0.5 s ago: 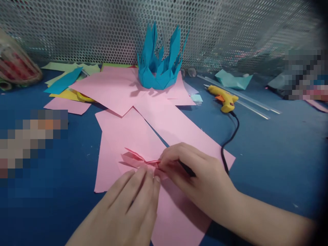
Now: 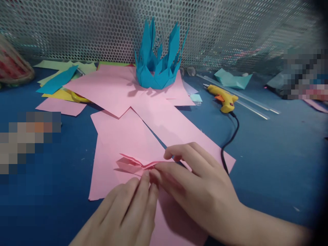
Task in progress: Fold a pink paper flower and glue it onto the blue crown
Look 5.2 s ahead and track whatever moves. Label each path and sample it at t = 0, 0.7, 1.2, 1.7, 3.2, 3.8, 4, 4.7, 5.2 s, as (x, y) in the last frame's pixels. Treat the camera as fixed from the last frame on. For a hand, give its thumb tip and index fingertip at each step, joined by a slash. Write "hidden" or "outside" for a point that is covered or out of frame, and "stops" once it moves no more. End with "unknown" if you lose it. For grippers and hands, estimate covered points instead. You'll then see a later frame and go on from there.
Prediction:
folded pink paper flower: (145, 167) (144, 168) (143, 167) (148, 169) (146, 169) (145, 163) (145, 164) (151, 161) (140, 165)
left hand: (139, 204)/(155, 187) (140, 204)/(153, 182) (147, 205)/(156, 182) (153, 225)/(170, 208) (157, 217)/(163, 197) (152, 214)/(156, 184) (152, 213)/(155, 177) (151, 184)/(160, 190) (149, 171)/(144, 190)
right hand: (160, 165)/(157, 169) (160, 166)/(153, 172) (161, 165)/(156, 169) (165, 162)/(158, 165) (162, 167)/(159, 176) (159, 160)/(159, 163) (162, 158)/(159, 164) (173, 163)/(170, 167) (159, 177)/(154, 179)

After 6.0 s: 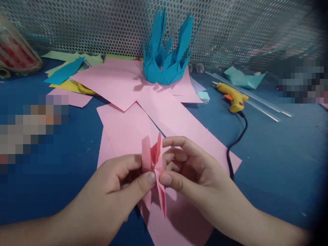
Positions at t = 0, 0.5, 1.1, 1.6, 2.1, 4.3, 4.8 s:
folded pink paper flower: (154, 169) (157, 171) (166, 156) (171, 171) (172, 208) (167, 211) (167, 212)
left hand: (164, 177)/(152, 191) (165, 178)/(157, 197) (156, 166)/(162, 179) (152, 173)/(161, 185) (153, 196)/(163, 203) unknown
right hand: (150, 179)/(156, 149) (150, 190)/(159, 153) (157, 168)/(162, 152) (161, 183)/(148, 165) (178, 189)/(165, 203) (182, 212)/(170, 221) unknown

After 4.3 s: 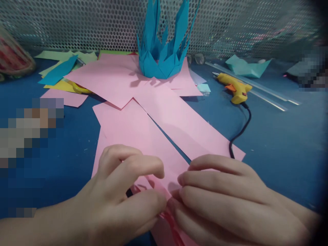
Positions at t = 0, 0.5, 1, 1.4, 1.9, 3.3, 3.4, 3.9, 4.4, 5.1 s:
folded pink paper flower: (165, 210) (165, 211) (166, 184) (159, 168) (159, 164) (172, 188) (173, 196) (179, 212) (151, 213) (166, 181)

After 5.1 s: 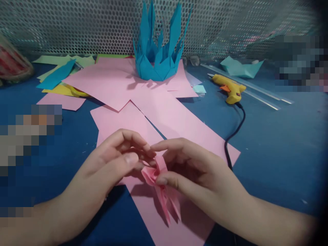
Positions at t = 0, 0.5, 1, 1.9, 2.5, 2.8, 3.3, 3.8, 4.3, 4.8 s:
folded pink paper flower: (160, 181) (164, 181) (163, 188) (158, 193) (153, 189) (160, 172) (161, 174) (159, 166) (150, 164) (142, 156)
left hand: (145, 155)/(146, 148) (163, 184)/(152, 157) (160, 194)/(147, 170) (158, 176)/(140, 204) (154, 164)/(147, 189) (160, 167)/(154, 179) (167, 171)/(155, 179) (165, 176)/(158, 181) (161, 159)/(151, 171) (152, 147)/(135, 160)
right hand: (154, 175)/(146, 151) (165, 176)/(181, 170) (162, 182)/(177, 180) (145, 206)/(165, 208) (144, 201)/(159, 202) (152, 181)/(166, 179) (151, 182)/(165, 183) (153, 180)/(163, 175) (173, 139)/(173, 142) (234, 93)/(235, 90)

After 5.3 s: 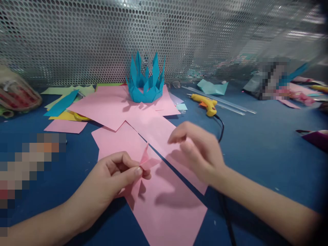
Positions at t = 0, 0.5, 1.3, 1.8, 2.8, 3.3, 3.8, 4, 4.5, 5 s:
folded pink paper flower: (142, 168) (147, 169) (138, 165) (137, 161) (135, 158) (137, 162) (139, 165) stops
yellow hot glue gun: (205, 103) (205, 103) (206, 102) (206, 111) (187, 106) (197, 125) (190, 140) (192, 140) (195, 133) (195, 138)
left hand: (148, 167)/(133, 178) (151, 173)/(138, 181) (140, 162)/(136, 167) (136, 160)/(135, 162) (136, 162)/(138, 158) (138, 164)/(137, 160) (142, 168)/(138, 164) (141, 166)/(139, 161) stops
right hand: (174, 138)/(173, 145) (151, 159)/(159, 163) (204, 109)/(205, 105) (210, 114)/(211, 113) (186, 125)/(193, 121) (181, 136)/(192, 139) (178, 147)/(185, 148) (177, 145)/(185, 146) (183, 140)/(189, 141) (178, 142)/(187, 145)

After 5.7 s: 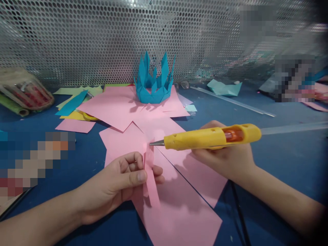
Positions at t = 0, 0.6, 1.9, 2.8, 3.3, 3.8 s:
yellow hot glue gun: (213, 138) (211, 146) (214, 150) (215, 144) (228, 135) (220, 159)
left hand: (155, 173)/(153, 167) (157, 173)/(157, 161) (158, 168)/(162, 159) (159, 174)/(159, 159) (157, 170)/(158, 157) (160, 176)/(159, 160)
right hand: (192, 142)/(199, 143) (190, 149)/(196, 148) (189, 153)/(196, 149) (187, 145)/(196, 145) (194, 139)/(206, 139) (191, 147)/(201, 149)

